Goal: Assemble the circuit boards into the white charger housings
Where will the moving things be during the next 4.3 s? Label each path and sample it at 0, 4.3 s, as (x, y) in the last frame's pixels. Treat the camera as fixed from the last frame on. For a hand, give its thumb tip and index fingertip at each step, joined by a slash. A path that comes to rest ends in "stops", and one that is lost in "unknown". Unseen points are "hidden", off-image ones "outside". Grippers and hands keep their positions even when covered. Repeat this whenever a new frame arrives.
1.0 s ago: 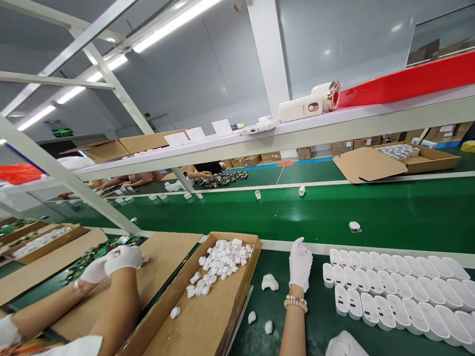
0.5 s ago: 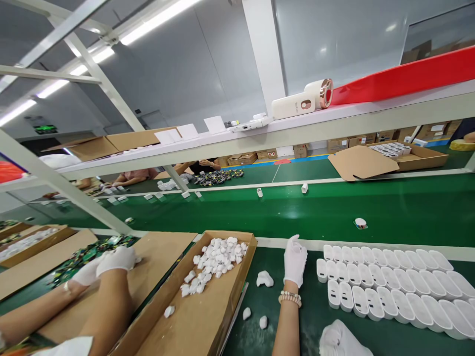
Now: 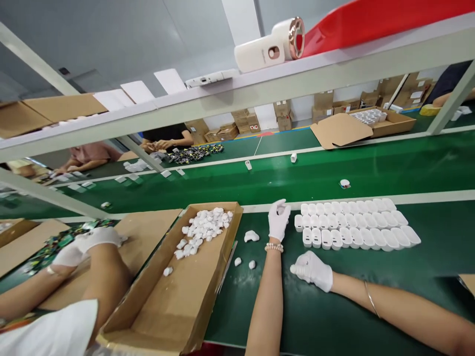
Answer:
right hand: (284, 268)/(306, 281) (287, 303)/(306, 294)

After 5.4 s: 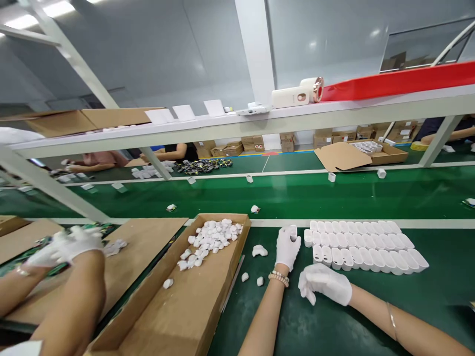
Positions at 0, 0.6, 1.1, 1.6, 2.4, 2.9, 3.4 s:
white charger housing: (293, 233) (287, 233) (289, 234) (293, 231) (327, 240) (337, 248) (332, 250)
circuit board with white padding: (255, 209) (255, 209) (255, 209) (271, 204) (362, 240) (357, 248) (353, 252)
left hand: (307, 260)/(305, 254) (306, 254)/(306, 250) (303, 248)/(304, 240) (297, 240)/(295, 231) (327, 228)/(329, 224) (346, 236)/(343, 225) (338, 242)/(332, 227)
right hand: (304, 274)/(300, 287) (263, 207)/(265, 206) (258, 207)/(260, 204) (266, 200)/(264, 198) (370, 252)/(371, 251) (367, 261)/(380, 274) (364, 266)/(357, 268)

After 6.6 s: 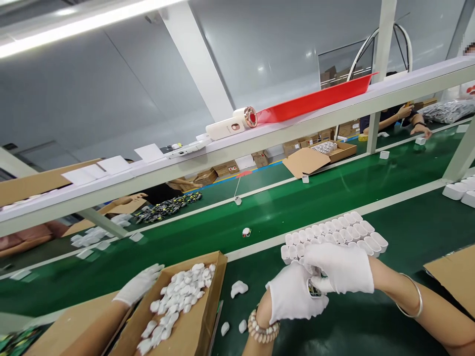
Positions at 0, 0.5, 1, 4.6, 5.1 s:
white charger housing: (314, 287) (299, 254) (295, 237) (342, 204) (342, 204)
circuit board with white padding: (314, 289) (299, 252) hidden hidden hidden
right hand: (316, 279)/(318, 283) (296, 270)/(283, 244) (297, 224)/(287, 225) (268, 312)/(273, 318) unknown

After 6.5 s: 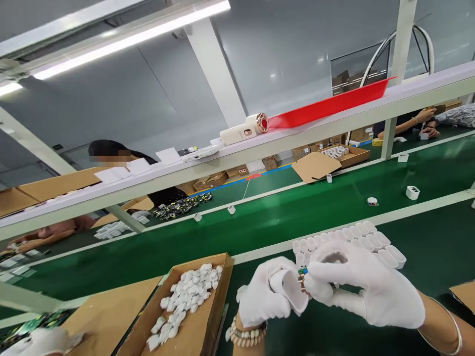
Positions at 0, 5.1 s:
circuit board with white padding: (313, 285) (302, 296)
left hand: (284, 283)/(296, 276) (325, 314)/(327, 301)
right hand: (322, 290)/(313, 296) (304, 295)/(290, 269)

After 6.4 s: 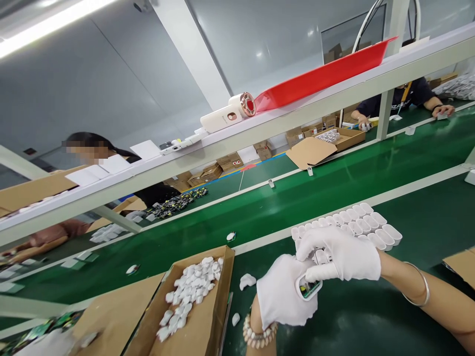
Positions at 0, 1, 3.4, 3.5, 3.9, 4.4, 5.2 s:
white charger housing: (308, 287) (315, 287) (325, 205) stops
white charger housing: (296, 234) (296, 234) (285, 237) (287, 237) (267, 230) (281, 244) (290, 256)
circuit board with white padding: (230, 237) (230, 237) hidden (280, 215) (294, 219) (304, 245) (300, 258)
left hand: (326, 295)/(322, 293) (329, 277)/(328, 268) (292, 244)/(292, 240) (293, 241)/(292, 236) (280, 226)/(279, 226) (285, 236)/(280, 215) (285, 246)/(265, 227)
right hand: (303, 286)/(301, 266) (312, 309)/(274, 257) unknown

